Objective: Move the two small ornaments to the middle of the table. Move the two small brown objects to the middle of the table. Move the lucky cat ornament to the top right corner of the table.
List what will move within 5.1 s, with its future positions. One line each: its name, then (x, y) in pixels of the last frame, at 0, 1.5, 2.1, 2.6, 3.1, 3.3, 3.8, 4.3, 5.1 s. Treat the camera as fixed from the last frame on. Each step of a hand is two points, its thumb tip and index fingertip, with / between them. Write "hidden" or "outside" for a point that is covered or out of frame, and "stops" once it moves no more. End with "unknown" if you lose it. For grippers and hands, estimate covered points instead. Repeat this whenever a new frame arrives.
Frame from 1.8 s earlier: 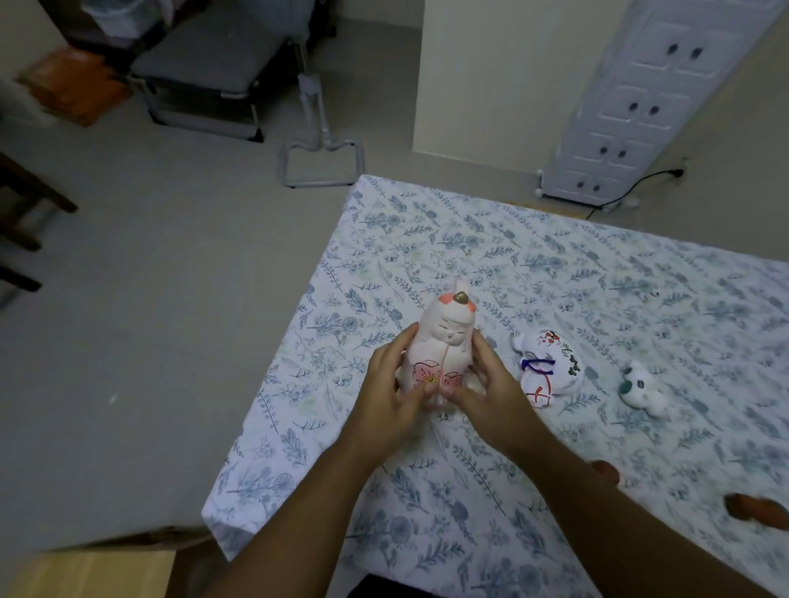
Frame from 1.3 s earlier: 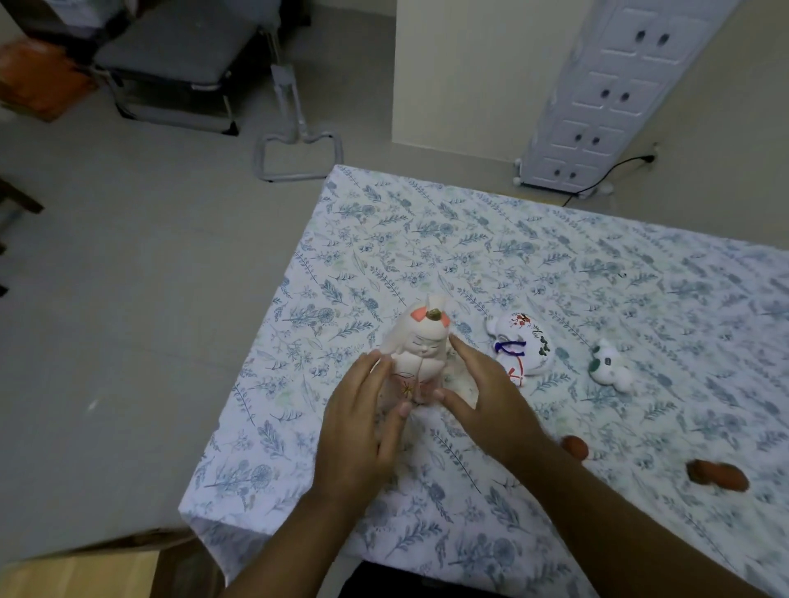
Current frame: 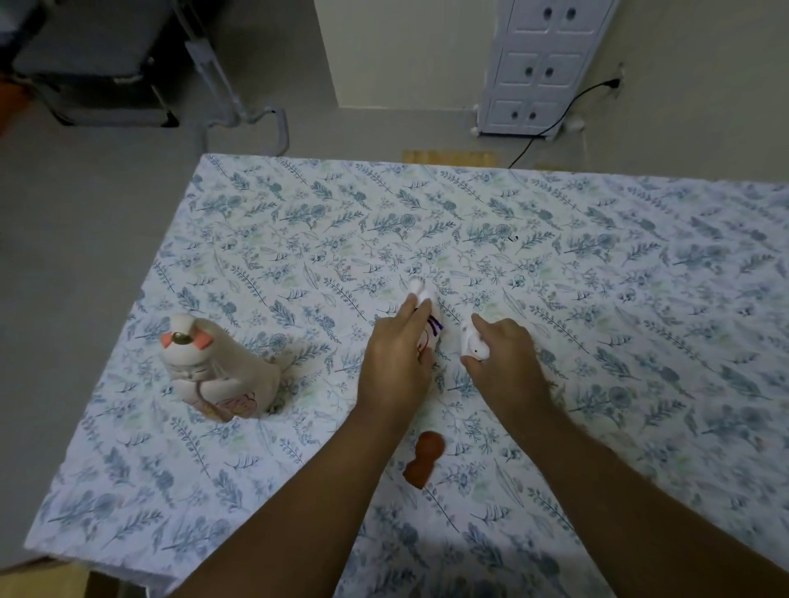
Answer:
tall white and pink lucky cat figurine: (222, 374) (222, 374) (222, 374) (222, 374) (222, 374) (222, 374) (222, 374) (222, 374) (548, 322)
small brown wooden figure: (424, 459) (426, 451) (428, 437) (427, 440) (431, 440) stops
small brown wooden figure: hidden (536, 477) (485, 447) (488, 444) (482, 443) stops
left hand: (424, 351)/(425, 304) (435, 462)/(431, 442) (453, 451)/(439, 431) (435, 459)/(434, 416) (430, 452)/(441, 434) (431, 455)/(441, 435) (405, 461)/(389, 419) (189, 424)/(155, 375) (502, 305)/(531, 258)
right hand: (466, 362)/(479, 321) (522, 474)/(524, 435) (473, 454)/(476, 436) (471, 450)/(481, 414) (472, 460)/(472, 430) (463, 462)/(473, 445) (429, 455)/(457, 400) (206, 425)/(233, 342) (512, 401)/(605, 318)

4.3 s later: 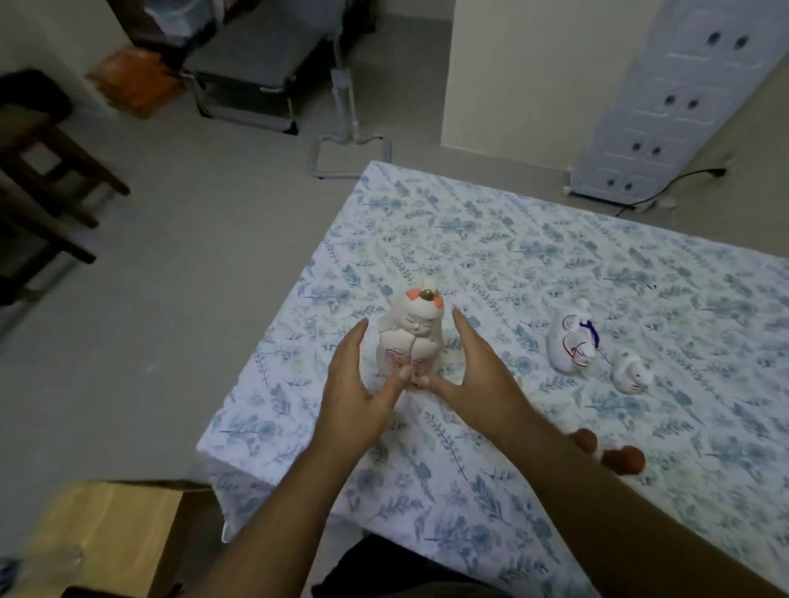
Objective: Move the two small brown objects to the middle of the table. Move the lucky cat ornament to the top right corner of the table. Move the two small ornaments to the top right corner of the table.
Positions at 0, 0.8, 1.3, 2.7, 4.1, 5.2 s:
tall white and pink lucky cat figurine: (412, 335) (786, 343) outside outside outside outside
white ornament with purple ribbon: (574, 339) hidden hidden hidden (617, 344) outside
tiny white animal ornament: (631, 371) hidden hidden hidden (660, 386) outside
left hand: (413, 368)/(385, 322) outside outside outside (617, 364)/(621, 328) outside
right hand: (416, 374)/(441, 313) (758, 400)/outside outside outside (639, 400)/(663, 368) outside

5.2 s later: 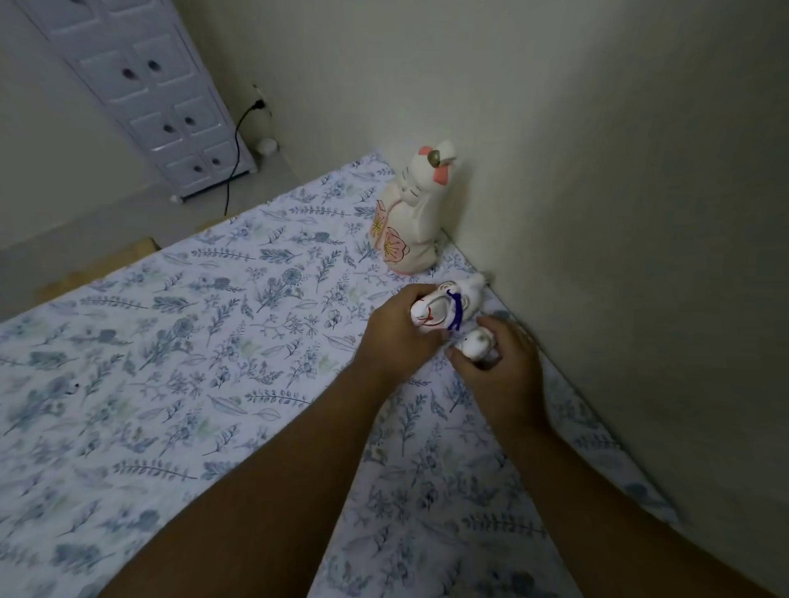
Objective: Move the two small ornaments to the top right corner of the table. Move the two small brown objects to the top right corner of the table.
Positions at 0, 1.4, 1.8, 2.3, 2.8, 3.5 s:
white ornament with purple ribbon: (449, 305) (440, 321) stops
tiny white animal ornament: (478, 345) (473, 377) stops
small brown wooden figure: outside outside outside outside (406, 509) (522, 426)
small brown wooden figure: outside outside outside outside (469, 526) (560, 465)
left hand: (446, 335)/(439, 295) (150, 587)/(127, 521) outside outside (421, 533)/(424, 493) (535, 452)/(530, 410)
right hand: (447, 355)/(474, 324) (234, 573)/(247, 498) outside outside (463, 532)/(474, 534) (547, 469)/(561, 480)

